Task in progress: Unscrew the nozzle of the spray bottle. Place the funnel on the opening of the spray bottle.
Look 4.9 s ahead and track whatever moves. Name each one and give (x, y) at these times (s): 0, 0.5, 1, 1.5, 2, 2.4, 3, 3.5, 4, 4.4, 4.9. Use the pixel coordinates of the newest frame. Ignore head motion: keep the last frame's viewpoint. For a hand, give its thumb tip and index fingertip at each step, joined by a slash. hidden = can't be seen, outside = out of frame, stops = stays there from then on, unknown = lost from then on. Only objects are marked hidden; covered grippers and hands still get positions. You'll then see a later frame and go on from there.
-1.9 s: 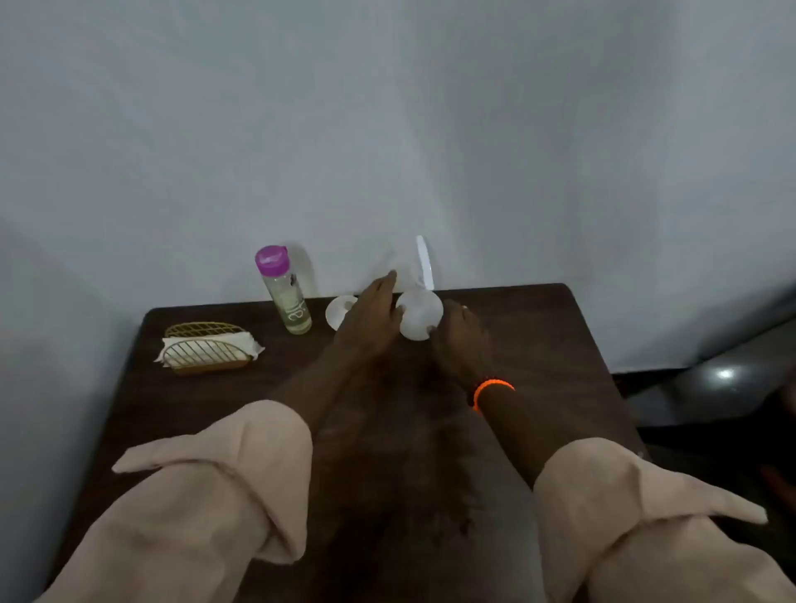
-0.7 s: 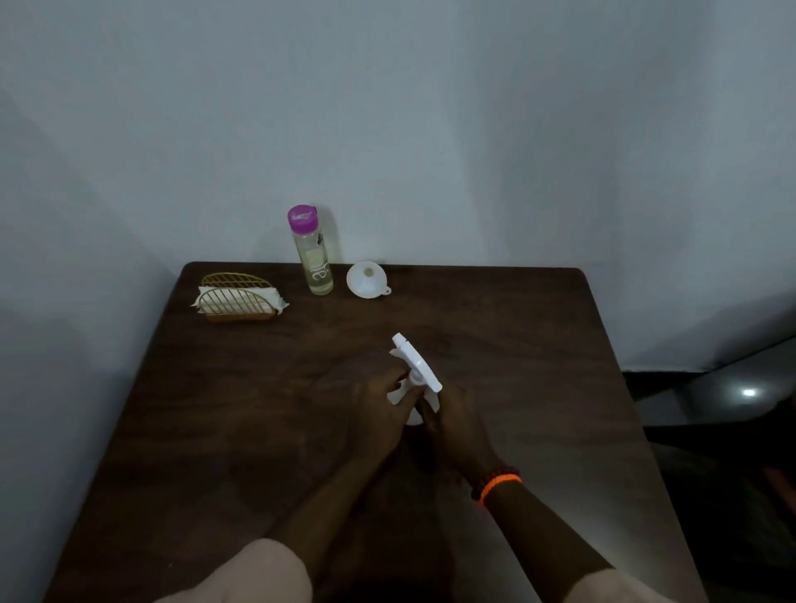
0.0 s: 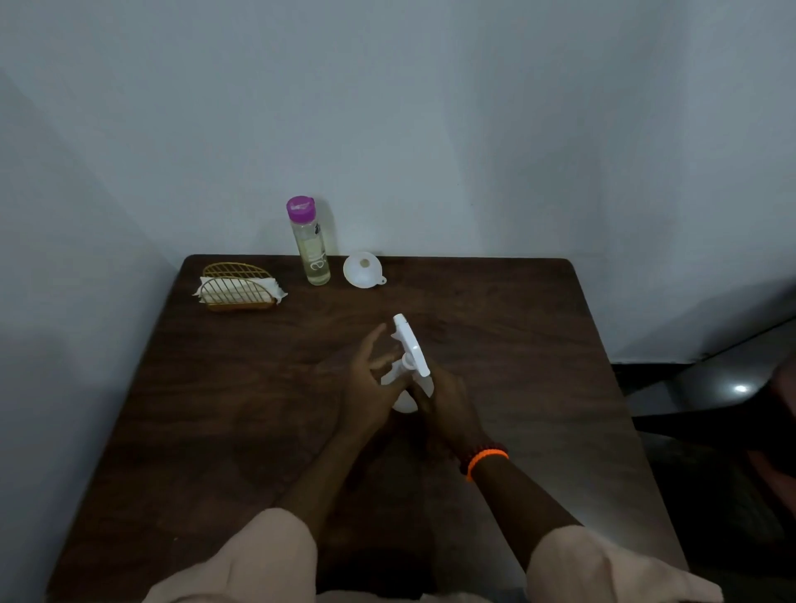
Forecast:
white trigger nozzle with tube: (410, 347) (411, 350) (411, 346) (397, 318) (418, 278) (419, 200) (308, 257) (269, 313) (267, 391) (265, 404) (267, 402)
left hand: (417, 371)/(386, 327) (421, 370)/(380, 323) (421, 366)/(385, 329) (413, 340)/(410, 335) (424, 308)/(412, 280) (435, 234)/(416, 208) (324, 287)/(313, 264) (287, 343)/(279, 321) (274, 397)/(270, 401) (284, 422)/(283, 413) (280, 426)/(270, 425)

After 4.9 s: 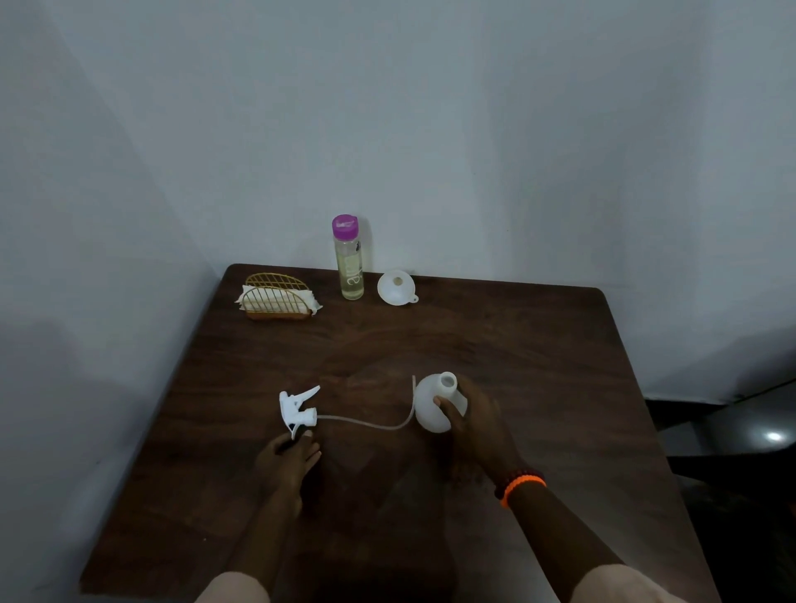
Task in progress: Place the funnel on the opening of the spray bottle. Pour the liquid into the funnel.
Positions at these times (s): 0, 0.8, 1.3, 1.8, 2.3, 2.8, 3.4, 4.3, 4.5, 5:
translucent white spray bottle body: (439, 403) (455, 398) stops
white plastic funnel: (397, 287) (397, 287) (397, 287) (416, 278) (473, 344) (470, 365) stops
tall clear printed bottle: (350, 269) (350, 269) (350, 269) (350, 269) (350, 269) (350, 269) (350, 269) (350, 269) (349, 267) (370, 306)
purple bottle cap: (345, 226) (345, 226) (345, 226) (345, 226) (345, 226) (345, 226) (345, 226) (348, 225) (346, 226) (355, 246)
left hand: (311, 435)/(300, 433) (344, 378)/(335, 373) (385, 304)/(376, 304) (399, 281)/(397, 273) (449, 350)/(444, 334) (448, 367)/(446, 356) (436, 360)/(436, 359) (363, 236)/(343, 215) (360, 237)/(340, 214) (378, 262)/(356, 220)
right hand: (439, 399)/(444, 377) (472, 402)/(495, 349) (428, 299)/(428, 290) (434, 274)/(430, 269) (504, 334)/(491, 319) (498, 354)/(485, 341) (507, 327)/(499, 332) (346, 258)/(352, 242) (346, 256)/(347, 243) (347, 299)/(354, 264)

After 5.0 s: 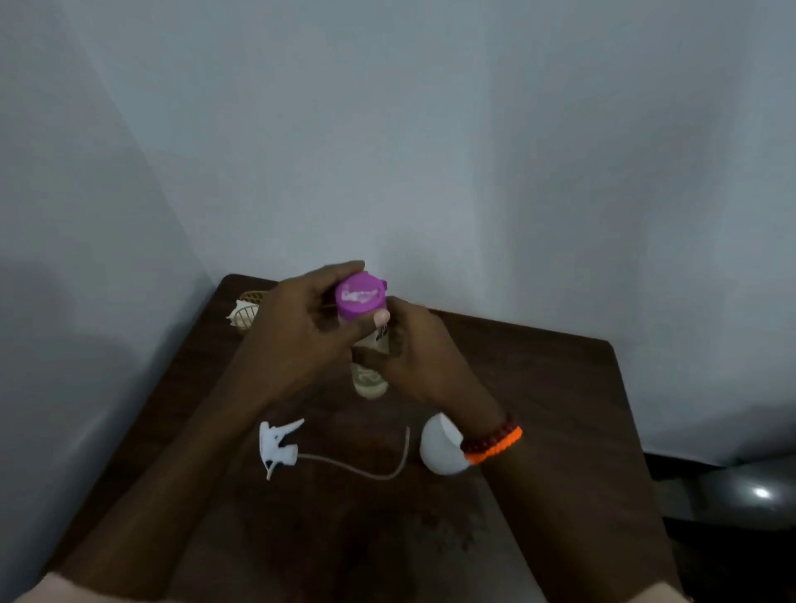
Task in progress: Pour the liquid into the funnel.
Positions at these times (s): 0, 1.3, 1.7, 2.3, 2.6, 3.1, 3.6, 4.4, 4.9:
white plastic funnel: (451, 430) (451, 430) (451, 430) (451, 430) (451, 430) (451, 430) (451, 430) (471, 418) (471, 418)
tall clear printed bottle: (369, 358) (452, 558) outside (457, 581) (487, 581) (498, 571) (551, 522) (559, 444) (570, 438)
purple bottle cap: (361, 296) (480, 552) (450, 558) (439, 538) (336, 524) (342, 546) (346, 552) stops
left hand: (384, 319)/(365, 264) (552, 602)/(491, 455) (497, 594)/(456, 468) outside/(441, 478) (358, 554)/(338, 508) (379, 562)/(357, 513) (438, 415)/(439, 427) stops
right hand: (345, 350)/(358, 309) (458, 564)/(452, 533) (424, 596)/(441, 532) outside/(454, 530) outside/(482, 548) (467, 602)/(494, 533) (522, 539)/(541, 501) (533, 461)/(547, 408) (534, 453)/(537, 396)

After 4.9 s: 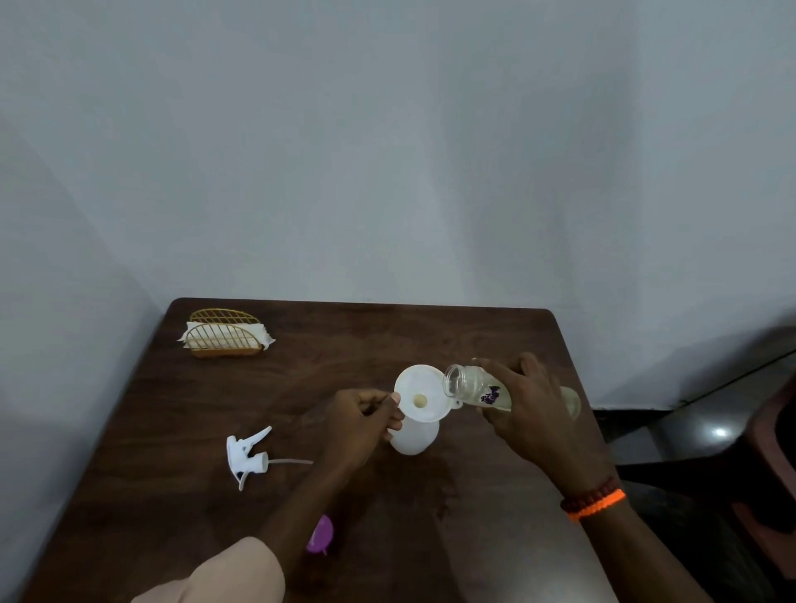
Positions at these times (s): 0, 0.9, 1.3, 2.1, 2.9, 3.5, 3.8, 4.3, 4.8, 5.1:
tall clear printed bottle: (510, 393) (513, 386) (513, 383) (517, 379) (521, 374) (523, 369) (525, 368) (529, 366) stops
right hand: (481, 412)/(476, 361) (484, 402)/(475, 355) (486, 401)/(476, 355) (493, 403)/(479, 355) (498, 397)/(482, 351) (501, 393)/(484, 347) (505, 394)/(486, 348) (506, 392)/(490, 348) (509, 387)/(489, 344) (507, 386)/(488, 344)

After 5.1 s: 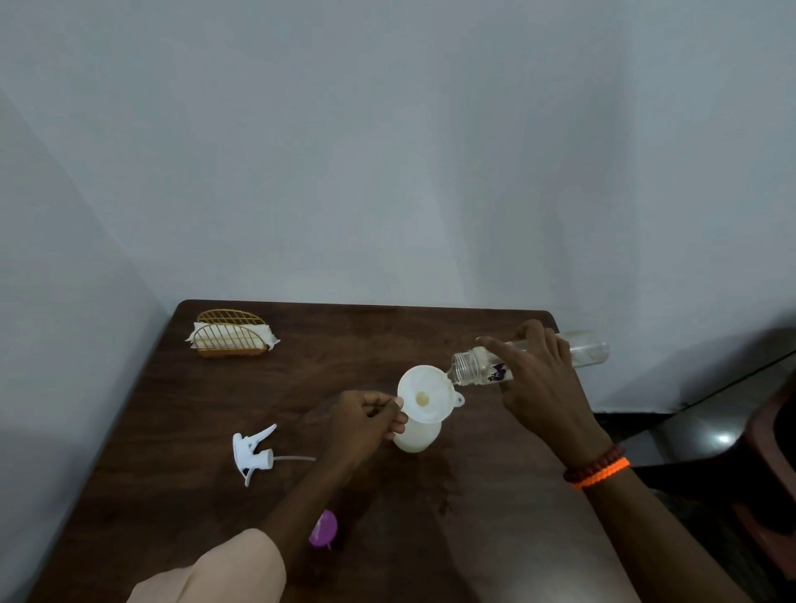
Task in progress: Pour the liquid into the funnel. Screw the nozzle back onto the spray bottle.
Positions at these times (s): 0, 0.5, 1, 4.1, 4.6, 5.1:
tall clear printed bottle: (529, 358) (520, 367) (491, 390) hidden hidden (375, 520)
purple bottle cap: (323, 528) (323, 528) (323, 528) (359, 500) (346, 495) (342, 496)
left hand: (398, 399)/(404, 409) (398, 399)/(403, 409) (395, 395)/(401, 406) (389, 519)/(376, 441) (389, 504)/(354, 450) (369, 481)/(345, 472)
right hand: (507, 382)/(488, 341) (498, 389)/(483, 346) (473, 412)/(482, 368) unknown

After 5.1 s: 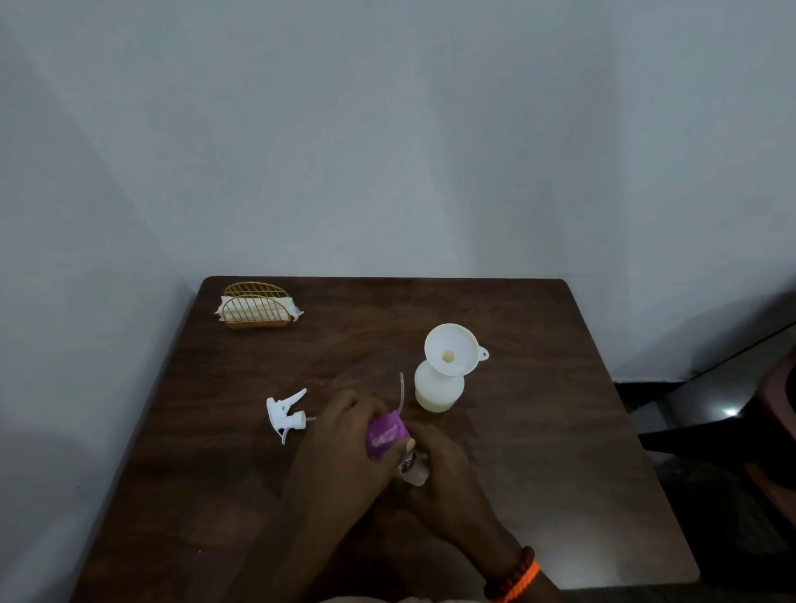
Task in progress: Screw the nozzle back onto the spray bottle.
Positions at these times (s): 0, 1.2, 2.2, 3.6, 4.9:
white plastic funnel: (451, 351) (451, 351) (451, 351) (456, 345) (388, 285)
tall clear printed bottle: (410, 465) (337, 290) (333, 265) stops
purple bottle cap: (387, 434) (330, 255) (329, 226) stops
left hand: (410, 421)/(384, 418) (337, 269)/(327, 236) (325, 238)/(308, 212) (428, 338)/(430, 336) (368, 284)/(372, 280)
right hand: (380, 476)/(393, 423) (318, 286)/(335, 273) (314, 301)/(340, 274) (481, 335)/(468, 337) (407, 286)/(404, 284)

